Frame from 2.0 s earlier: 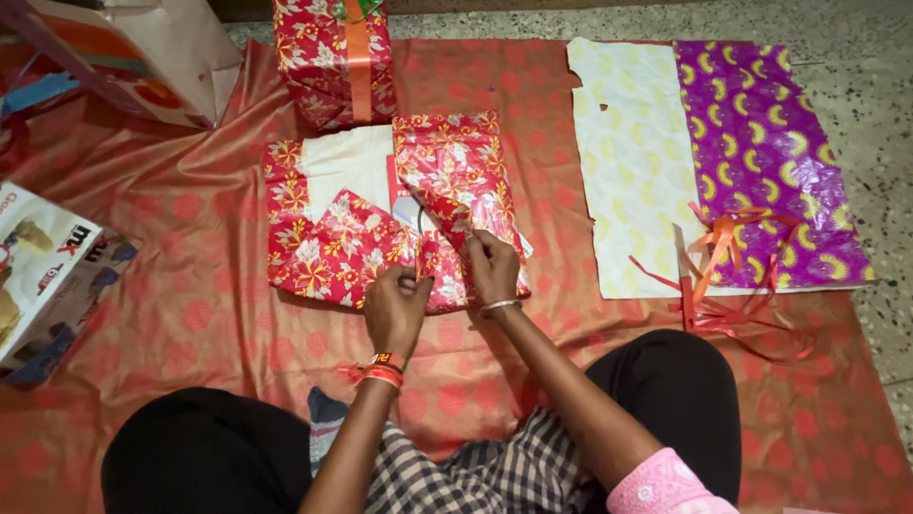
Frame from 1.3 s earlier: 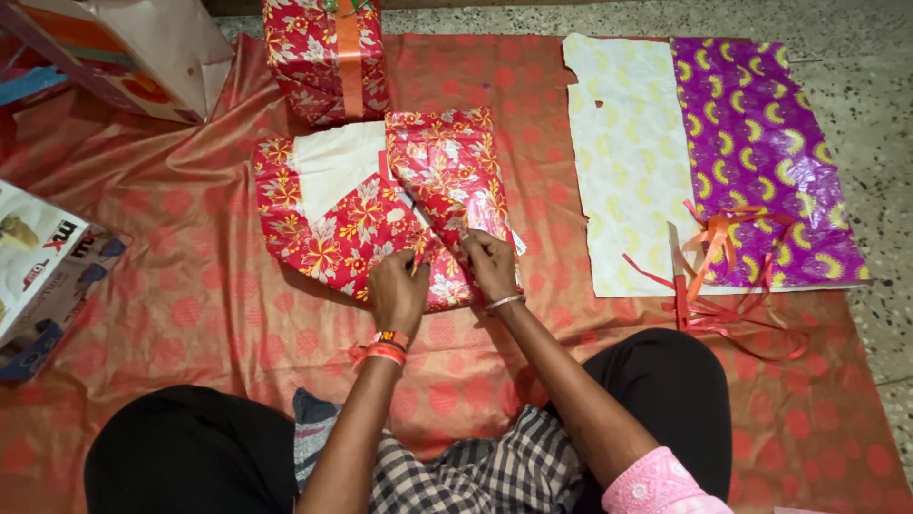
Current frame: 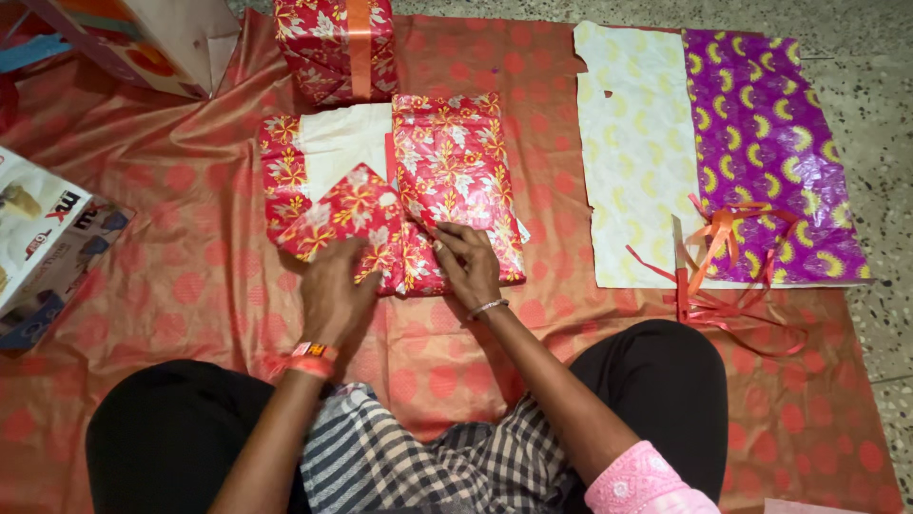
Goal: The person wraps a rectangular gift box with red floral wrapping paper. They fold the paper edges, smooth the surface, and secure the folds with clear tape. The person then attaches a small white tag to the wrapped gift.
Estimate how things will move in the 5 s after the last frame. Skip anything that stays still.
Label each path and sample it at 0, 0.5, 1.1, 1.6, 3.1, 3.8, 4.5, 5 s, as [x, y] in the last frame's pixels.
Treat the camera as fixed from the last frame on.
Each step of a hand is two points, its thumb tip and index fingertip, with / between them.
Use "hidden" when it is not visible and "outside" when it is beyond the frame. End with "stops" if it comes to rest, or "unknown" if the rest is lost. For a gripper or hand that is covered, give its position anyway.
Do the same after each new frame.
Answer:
left hand: [379, 273]/[362, 244] [318, 273]/[283, 256] [262, 265]/[242, 260] [383, 281]/[357, 248] [436, 314]/[388, 277] [435, 304]/[382, 266] [426, 286]/[382, 257] [393, 276]/[381, 262]

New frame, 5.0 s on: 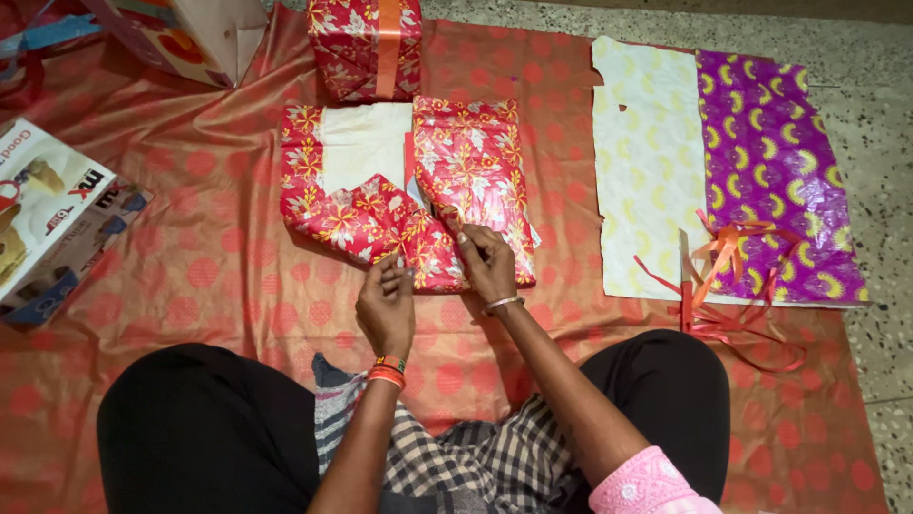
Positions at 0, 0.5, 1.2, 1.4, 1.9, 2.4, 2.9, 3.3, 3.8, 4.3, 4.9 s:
left hand: [406, 270]/[395, 256] [434, 270]/[419, 262] [446, 267]/[425, 250] [446, 257]/[435, 251] [449, 258]/[436, 242] [449, 246]/[440, 247] [441, 243]/[427, 243] [438, 241]/[441, 218] [437, 240]/[446, 220] [443, 228]/[437, 202] [377, 230]/[367, 207]
right hand: [462, 238]/[461, 230] [462, 239]/[461, 233] [471, 233]/[466, 228] [477, 229]/[468, 224] [479, 229]/[472, 226] [481, 230]/[472, 227] [514, 222]/[503, 214] [513, 223]/[502, 217] [498, 226]/[487, 220] [469, 240]/[462, 230] [446, 260]/[440, 238]

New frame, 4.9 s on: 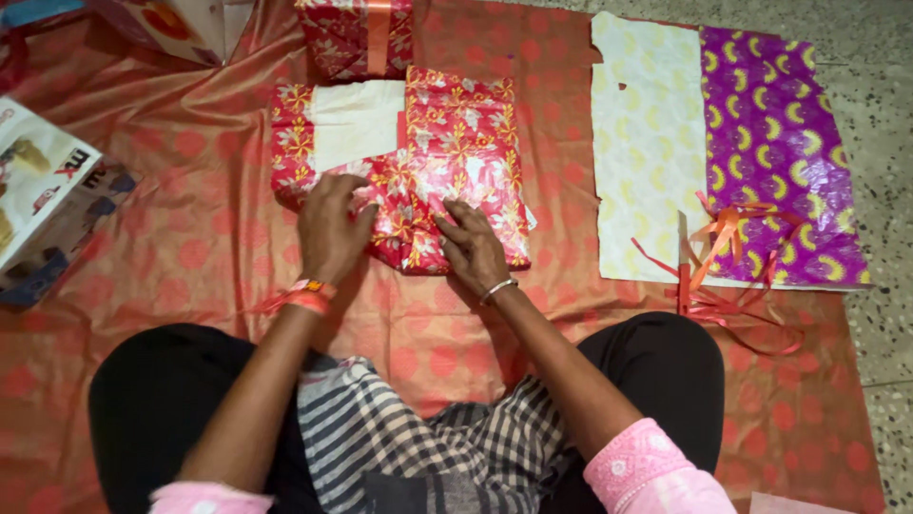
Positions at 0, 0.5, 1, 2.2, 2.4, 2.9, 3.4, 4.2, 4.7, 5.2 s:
left hand: [373, 209]/[362, 186] [345, 175]/[333, 174] [355, 165]/[350, 159] [404, 159]/[402, 157] [409, 154]/[411, 152] [409, 150]/[418, 140] [434, 177]/[420, 176] [432, 222]/[416, 193] [427, 214]/[419, 190] [413, 182]/[418, 172]
right hand: [443, 240]/[436, 218] [441, 240]/[436, 218] [442, 239]/[437, 216] [469, 221]/[463, 211] [474, 218]/[471, 208] [474, 217]/[471, 207] [475, 217]/[471, 207] [474, 215]/[468, 207] [453, 231]/[447, 206] [444, 244]/[422, 213]

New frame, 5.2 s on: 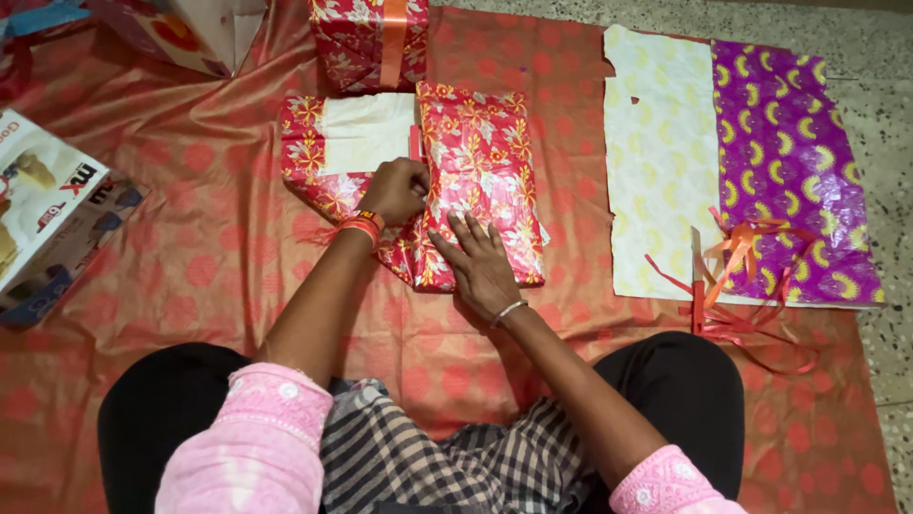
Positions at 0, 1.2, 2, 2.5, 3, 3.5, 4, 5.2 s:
red floral wrapping paper: [421, 187] [423, 189] [467, 191] [459, 186] [473, 178] [472, 181] [462, 181] [420, 186]
left hand: [422, 197]/[427, 187] [363, 216]/[379, 207] [443, 202]/[415, 168] [434, 201]/[431, 192] [466, 212]/[455, 169] [471, 217]/[465, 173] [407, 164]/[394, 152] [392, 216]/[374, 222]
right hand: [454, 261]/[433, 230] [451, 263]/[430, 233] [451, 264]/[435, 238] [449, 262]/[443, 223] [449, 270]/[443, 236] [452, 271]/[441, 236] [447, 262]/[442, 218] [426, 256]/[405, 192]

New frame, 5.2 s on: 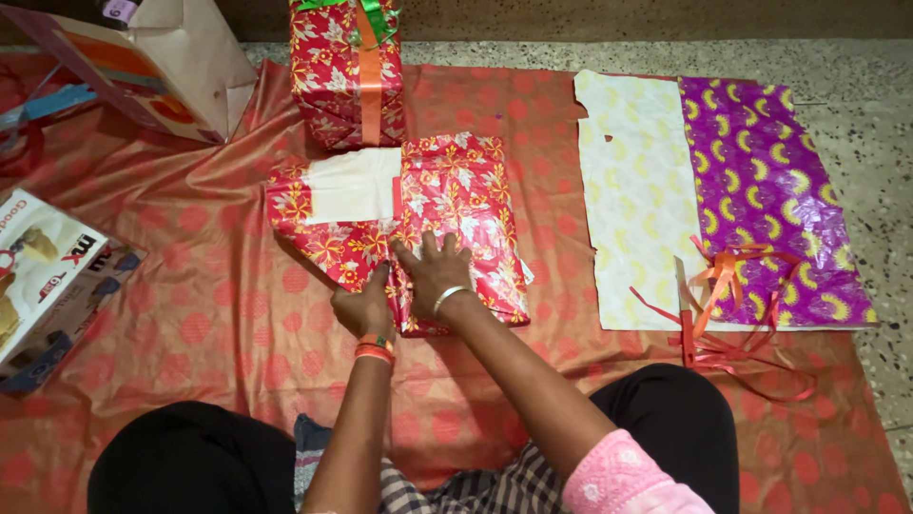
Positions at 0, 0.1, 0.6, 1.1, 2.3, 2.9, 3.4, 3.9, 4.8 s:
red floral wrapping paper: [409, 233] [409, 233] [418, 236] [412, 234] [410, 234] [449, 229] [458, 237] [446, 226] [457, 233]
left hand: [383, 263]/[367, 269] [382, 268]/[370, 264] [365, 249]/[374, 244] [351, 239]/[351, 234] [356, 251]/[360, 246] [400, 233]/[416, 235] [446, 255]/[435, 225] [383, 238]/[396, 224] [442, 244]/[426, 224]
right hand: [418, 300]/[394, 240] [409, 300]/[390, 244] [410, 302]/[394, 240] [411, 308]/[391, 238] [411, 313]/[396, 243] [430, 295]/[440, 216] [432, 287]/[449, 240] [426, 305]/[425, 244] [499, 246]/[495, 241]

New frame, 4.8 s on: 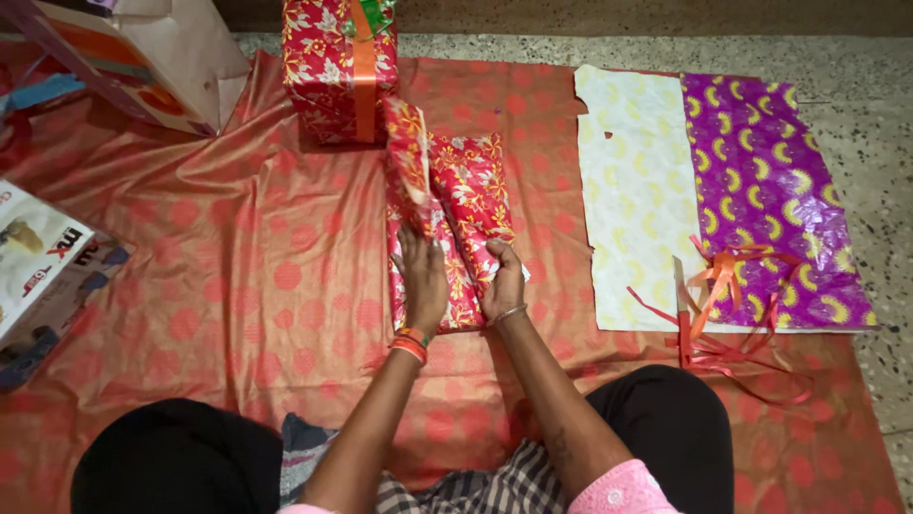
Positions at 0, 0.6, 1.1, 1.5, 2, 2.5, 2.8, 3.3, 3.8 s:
left hand: [436, 239]/[421, 219] [460, 253]/[446, 217] [468, 265]/[447, 227] [408, 247]/[408, 214] [333, 219]/[352, 200] [538, 296]/[530, 253] [512, 245]/[498, 197] [432, 197]/[403, 153] [412, 282]/[397, 236]
right hand: [494, 242]/[491, 237] [542, 228]/[531, 214] [457, 254]/[442, 232] [436, 264]/[420, 241] [410, 294]/[398, 253] [393, 317]/[396, 254] [397, 307]/[401, 254] [394, 307]/[402, 250] [423, 281]/[420, 231]

